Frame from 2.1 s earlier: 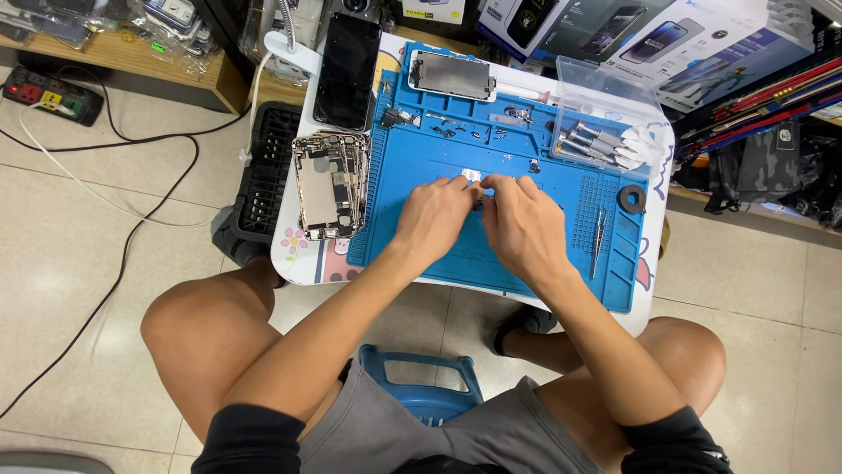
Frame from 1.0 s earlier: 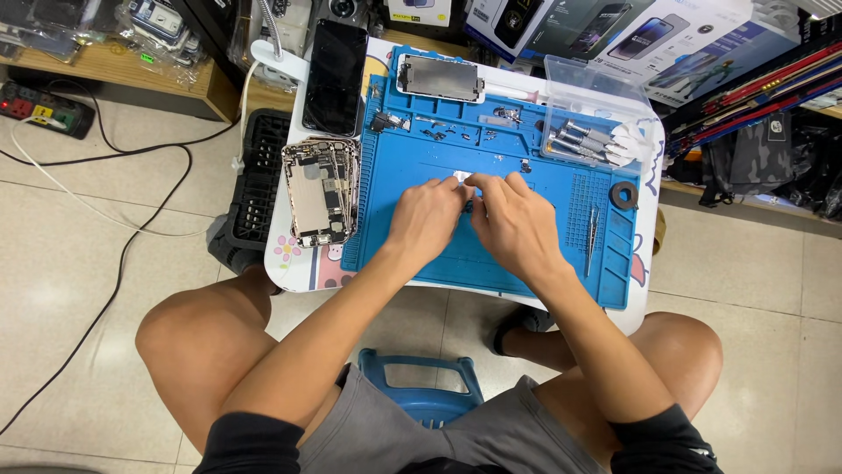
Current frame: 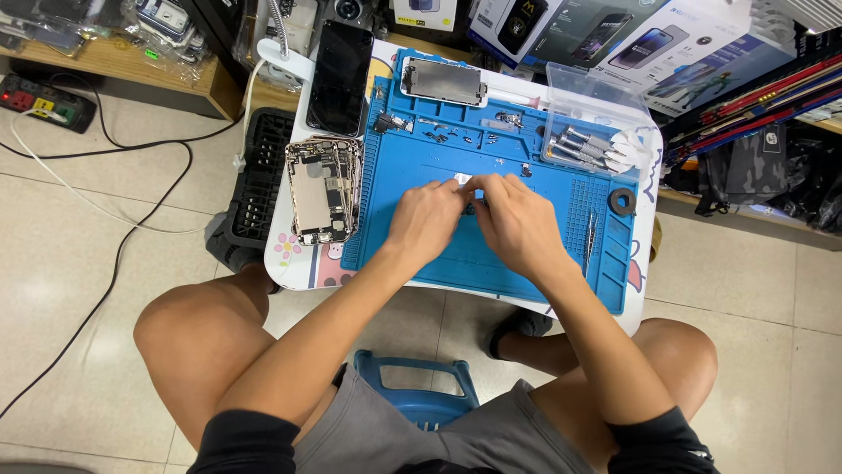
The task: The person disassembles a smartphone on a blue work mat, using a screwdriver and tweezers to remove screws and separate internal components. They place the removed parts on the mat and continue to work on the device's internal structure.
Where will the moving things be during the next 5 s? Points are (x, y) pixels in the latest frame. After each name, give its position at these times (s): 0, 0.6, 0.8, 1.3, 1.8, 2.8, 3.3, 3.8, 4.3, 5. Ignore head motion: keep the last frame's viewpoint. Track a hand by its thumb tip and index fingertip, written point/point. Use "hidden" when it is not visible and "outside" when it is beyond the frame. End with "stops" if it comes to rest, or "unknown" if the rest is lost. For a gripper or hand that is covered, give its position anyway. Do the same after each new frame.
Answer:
left hand: (451, 205)/(451, 210) (455, 205)/(453, 208) (452, 204)/(452, 208) (452, 203)/(452, 209) (456, 204)/(453, 205) (455, 209)/(458, 198) (455, 211)/(465, 193) (457, 212)/(469, 196) (467, 221)/(468, 200) (469, 227)/(467, 195)
right hand: (477, 197)/(472, 190) (481, 200)/(473, 193) (482, 197)/(476, 192) (482, 200)/(479, 192) (483, 198)/(477, 184) (485, 203)/(477, 191) (484, 202)/(485, 195) (498, 212)/(502, 209) (495, 213)/(498, 214) (493, 216)/(498, 219)

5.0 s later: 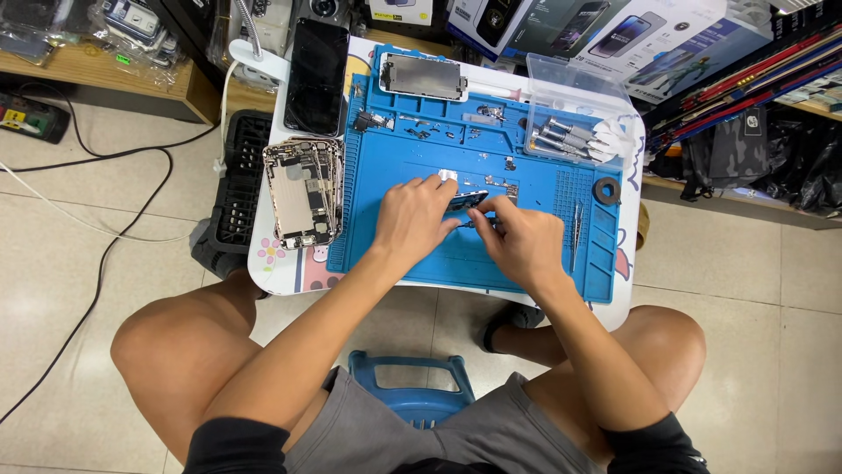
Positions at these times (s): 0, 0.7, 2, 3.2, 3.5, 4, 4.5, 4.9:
light blue screwdriver: (495, 224) (575, 208) (621, 222) (612, 223) stops
metal tweezers: (575, 234) (575, 234) (575, 234) (593, 235) (591, 235) (598, 225) (599, 216) (566, 221)
right hand: (477, 211)/(482, 214) (580, 201)/(573, 201) (607, 240)/(613, 235) (607, 232)/(578, 221) (599, 235)/(579, 222) (589, 221)/(587, 207) (580, 219)/(579, 230) (545, 219)/(534, 219)

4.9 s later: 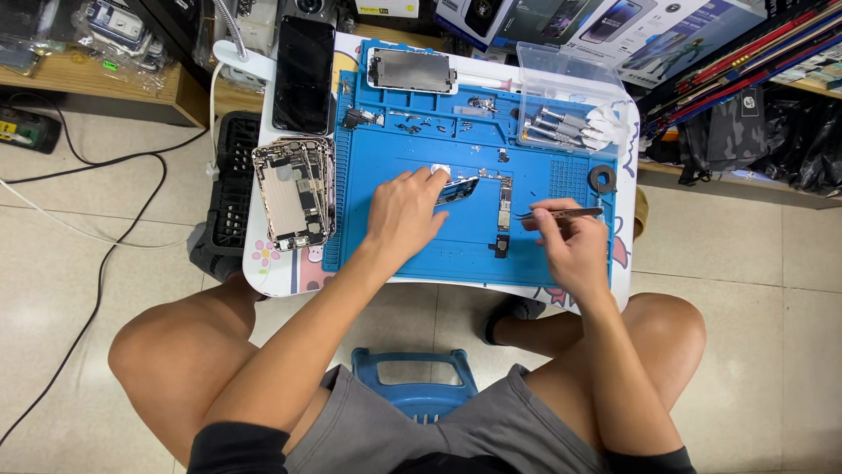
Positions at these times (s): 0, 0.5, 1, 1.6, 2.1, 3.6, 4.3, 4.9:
silver phone housing: (446, 194) (446, 195) (446, 194) (447, 194) (448, 195) (448, 194) (445, 189) (445, 217)
metal tweezers: (560, 213) (495, 228) (480, 223) (476, 221) (519, 209) (590, 186) (614, 191) (566, 209)
left hand: (442, 213)/(442, 183) (444, 216)/(443, 182) (442, 209)/(442, 182) (441, 210)/(444, 184) (437, 210)/(443, 184) (432, 208)/(443, 182) (442, 184)/(444, 179) (433, 205)/(445, 191)
right hand: (539, 211)/(529, 212) (477, 227)/(471, 223) (468, 222)/(463, 218) (464, 220)/(460, 217) (492, 208)/(485, 209) (577, 175)/(568, 179) (600, 172)/(590, 168) (550, 198)/(542, 191)

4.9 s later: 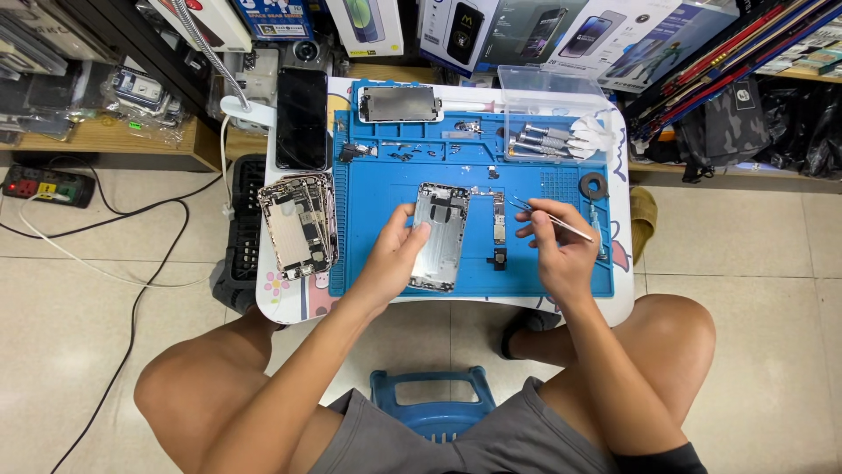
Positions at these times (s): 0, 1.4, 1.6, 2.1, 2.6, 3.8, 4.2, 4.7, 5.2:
silver phone housing: (438, 237) (446, 271) (445, 268) (445, 270) (451, 273) stops
metal tweezers: (554, 220) (489, 239) (480, 245) (464, 262) (470, 261) (469, 257) (465, 253) stops
black flex cable: (445, 209) (447, 240) (446, 237) (443, 239) stops
left hand: (426, 226)/(437, 212) (435, 243)/(443, 218) (429, 237)/(440, 214) (428, 247)/(438, 218) (432, 253)/(443, 221) (433, 253)/(443, 229) (431, 245)/(436, 230) (435, 250)/(436, 234) (440, 250)/(435, 235)
right hand: (536, 210)/(528, 204) (488, 239)/(480, 227) (477, 247)/(474, 237) (463, 263)/(460, 251) (464, 257)/(453, 248) (463, 255)/(455, 248) (468, 254)/(459, 246) stops

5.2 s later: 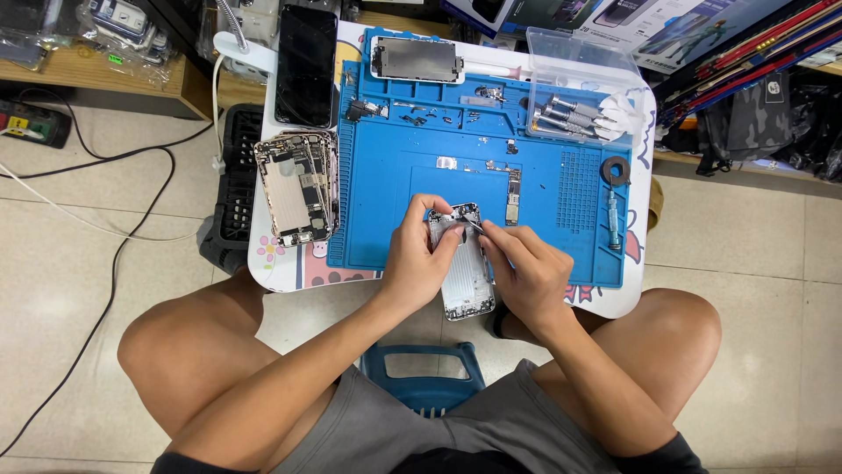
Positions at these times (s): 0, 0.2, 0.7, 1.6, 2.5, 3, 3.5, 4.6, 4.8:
silver phone housing: (462, 261) (461, 261) (457, 263) (462, 275) (457, 269) (455, 261) (484, 239) (491, 240) (492, 240)
metal tweezers: (483, 232) (483, 231) (491, 230) (495, 228) (508, 219) (501, 252) (531, 238) (538, 239) (539, 238)
black flex cable: (463, 224) (464, 223) (470, 213) (480, 211) (475, 208) (469, 208) (383, 148) (373, 141) (372, 143)
left hand: (454, 230)/(450, 213) (454, 229)/(450, 213) (451, 232)/(447, 217) (478, 241)/(479, 218) (472, 230)/(474, 224) (470, 219)/(471, 216) (389, 151)/(387, 149) (367, 151)/(357, 150) (369, 159)/(358, 158)
right hand: (487, 234)/(480, 227) (488, 233)/(481, 227) (495, 228)/(485, 221) (501, 226)/(488, 226) (513, 222)/(496, 214) (476, 259)/(478, 270) (505, 242)/(508, 259) (511, 240)/(516, 261) (511, 241)/(518, 261)

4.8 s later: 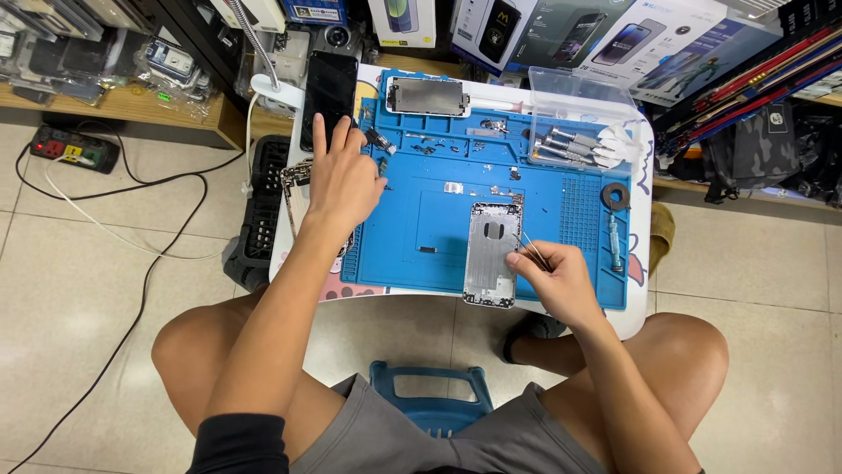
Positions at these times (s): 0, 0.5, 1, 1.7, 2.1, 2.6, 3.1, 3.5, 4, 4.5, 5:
silver phone housing: (492, 255) (493, 254) (493, 254) (484, 250) (470, 257) (465, 271) (463, 267) (463, 259) (478, 243) (459, 221) (456, 214)
metal tweezers: (537, 254) (538, 255) (537, 254) (527, 253) (512, 261) (508, 266) (506, 261) (507, 261) (521, 256) (517, 246) (514, 245)
left hand: (381, 181)/(371, 181) (388, 168)/(381, 160) (400, 163)/(389, 144) (479, 238)/(472, 220) (480, 235)/(465, 257) (464, 251)/(469, 261) (462, 255)/(480, 253) (469, 238)/(487, 242) (481, 264)/(489, 242) (462, 228)/(468, 222) (461, 233)/(470, 212)
right hand: (510, 257)/(517, 276) (512, 256)/(518, 276) (511, 255)/(515, 273) (503, 253)/(508, 271) (489, 261)/(493, 279) (480, 268)/(487, 290) (475, 261)/(485, 286) (479, 260)/(488, 285) (496, 249)/(496, 268) (513, 248)/(500, 240) (512, 247)/(495, 238)

